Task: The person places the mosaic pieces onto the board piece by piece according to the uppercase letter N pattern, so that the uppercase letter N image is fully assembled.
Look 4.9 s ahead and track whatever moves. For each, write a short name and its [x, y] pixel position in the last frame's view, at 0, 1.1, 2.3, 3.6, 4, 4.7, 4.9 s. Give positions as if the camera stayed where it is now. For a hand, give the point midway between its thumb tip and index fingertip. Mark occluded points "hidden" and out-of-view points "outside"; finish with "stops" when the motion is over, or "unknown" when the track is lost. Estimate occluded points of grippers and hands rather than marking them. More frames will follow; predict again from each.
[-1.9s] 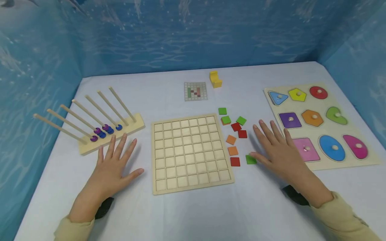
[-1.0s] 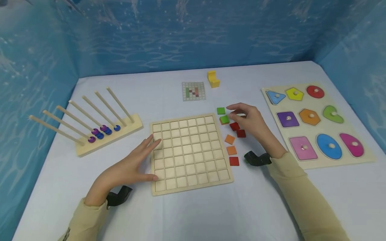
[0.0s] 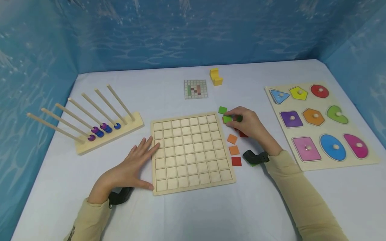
green square tile: [227, 119] [215, 114] [172, 168] [171, 171] stops
right hand: [232, 119] [218, 115] [175, 170] [180, 163] [223, 128] [239, 138] [237, 139]

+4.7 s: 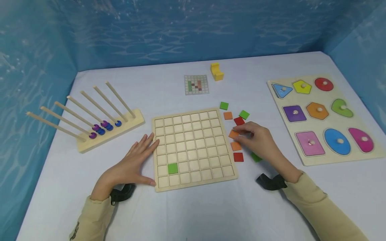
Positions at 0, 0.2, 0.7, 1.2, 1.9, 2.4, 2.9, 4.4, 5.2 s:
orange square tile: [233, 135] [233, 134] [233, 134] [230, 133] [204, 152] stops
right hand: [240, 134] [239, 135] [239, 134] [236, 135] [209, 152] [207, 154] [207, 154] [259, 156] [259, 157]

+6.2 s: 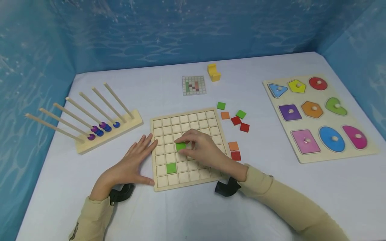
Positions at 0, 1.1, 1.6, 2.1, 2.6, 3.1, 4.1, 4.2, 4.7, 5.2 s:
green square tile: [181, 147] [169, 158] stops
red square tile: [236, 156] [236, 156] [236, 156] [236, 156] [236, 156] [236, 156] [236, 154] [236, 154] [226, 153] [205, 160]
right hand: [184, 148] [172, 158] [172, 160] [172, 160] [200, 145] [242, 144] [242, 156] [243, 156] [232, 153] [211, 162]

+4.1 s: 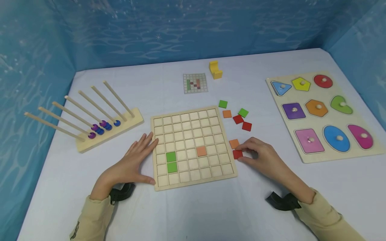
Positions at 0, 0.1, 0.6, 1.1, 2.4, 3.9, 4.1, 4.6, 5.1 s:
red square tile: [238, 154] [238, 154] [227, 152] [206, 160] [204, 162] stops
right hand: [244, 156] [245, 155] [234, 153] [212, 162] [209, 163] [239, 143] [239, 144] [239, 145] [237, 142]

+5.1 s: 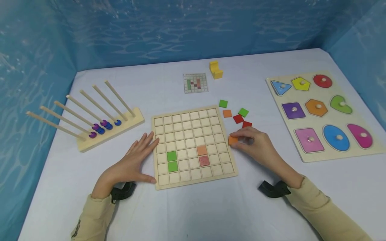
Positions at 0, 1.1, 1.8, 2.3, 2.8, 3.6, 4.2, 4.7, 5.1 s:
orange square tile: [233, 141] [201, 140] [198, 139] [199, 141] stops
red square tile: [247, 125] [247, 125] [247, 125] [247, 125] [247, 125] [247, 125] [246, 126] [245, 127] [237, 130]
right hand: [237, 142] [206, 142] [200, 140] [203, 141] [207, 139] [253, 122] [254, 127] [252, 128] [246, 126]

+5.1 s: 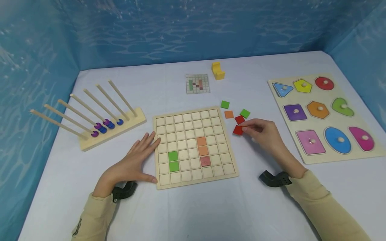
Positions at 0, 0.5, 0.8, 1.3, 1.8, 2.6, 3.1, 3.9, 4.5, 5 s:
red square tile: [238, 131] [200, 136] [180, 138] [179, 142] [182, 143] stops
right hand: [248, 127] [209, 133] [188, 136] [186, 139] [189, 141] [197, 132] [241, 118] [245, 119] stops

